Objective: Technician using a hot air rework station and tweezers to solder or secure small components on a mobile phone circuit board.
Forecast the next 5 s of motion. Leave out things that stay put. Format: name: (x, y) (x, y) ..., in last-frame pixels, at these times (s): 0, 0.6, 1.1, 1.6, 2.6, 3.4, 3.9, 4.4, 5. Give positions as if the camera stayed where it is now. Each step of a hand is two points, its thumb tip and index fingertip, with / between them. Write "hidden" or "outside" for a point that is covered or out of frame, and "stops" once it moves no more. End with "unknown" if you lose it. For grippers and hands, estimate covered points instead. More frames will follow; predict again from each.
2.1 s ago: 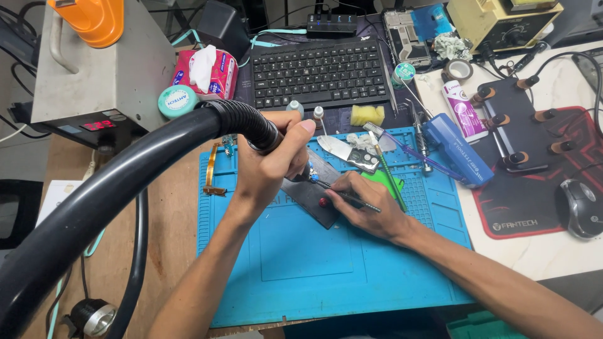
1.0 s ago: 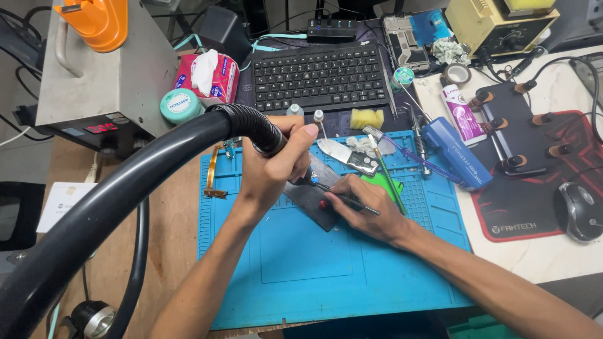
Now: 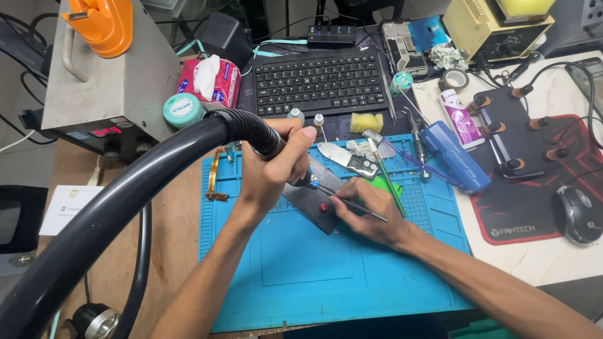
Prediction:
metal tweezers: (353, 204) (406, 202) hidden hidden hidden hidden hidden hidden (394, 171)
right hand: (331, 199)/(339, 198) (377, 172)/(385, 173) unknown

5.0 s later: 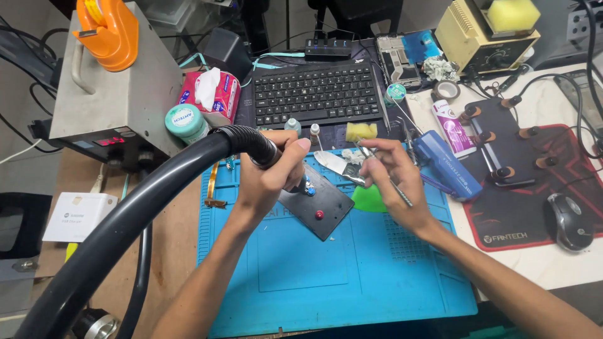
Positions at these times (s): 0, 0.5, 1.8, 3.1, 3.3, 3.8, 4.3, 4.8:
metal tweezers: (388, 179) (357, 202) (345, 212) (340, 210) stops
right hand: (371, 162)/(362, 142) (336, 200)/(334, 192) (325, 208)/(331, 205) (321, 207)/(326, 203) stops

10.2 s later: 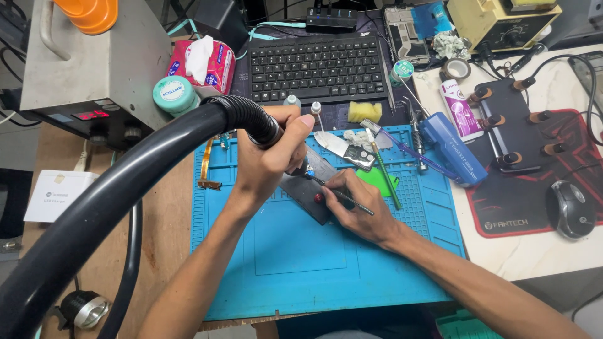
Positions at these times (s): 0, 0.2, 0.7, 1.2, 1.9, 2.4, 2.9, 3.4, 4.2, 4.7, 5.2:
hot air gun with black hose: (265, 131) (265, 131) (265, 131) (264, 130) (213, 154) (171, 246) (175, 247) (176, 248) (190, 218) (265, 141) (268, 136)
metal tweezers: (342, 195) (342, 195) (344, 196) (355, 186) hidden hidden hidden hidden hidden (390, 153) (354, 184)
left hand: (312, 118)/(292, 160) (312, 118)/(292, 158) (312, 118)/(291, 159) (311, 117)/(291, 160) (264, 134)/(246, 177) (205, 213)/(203, 257) (207, 220)/(205, 262) (207, 221)/(206, 263) (231, 192)/(221, 233) (316, 130)/(290, 170) (318, 125)/(292, 164)
right hand: (322, 190)/(327, 188) (321, 190)/(326, 187) (321, 190)/(327, 188) (337, 178)/(344, 176) (264, 90)/(263, 103) (170, 130)/(125, 131) (172, 131)/(129, 130) (174, 132)/(126, 130) (244, 96)/(243, 111) (366, 156)/(367, 139) (340, 180)/(345, 173)

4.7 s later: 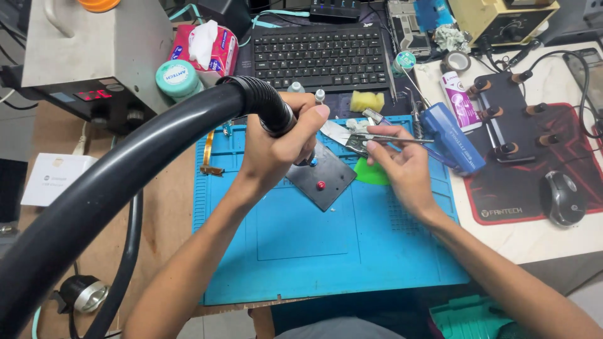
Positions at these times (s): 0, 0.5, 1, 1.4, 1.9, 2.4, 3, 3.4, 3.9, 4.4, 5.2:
metal tweezers: (394, 139) (358, 170) (362, 169) (361, 176) (359, 178) (351, 183) stops
right hand: (370, 142)/(371, 126) (344, 166)/(349, 159) (348, 163)/(354, 161) (346, 171)/(353, 168) (343, 172)/(350, 170) (333, 177)/(337, 174) (331, 176)/(335, 175) stops

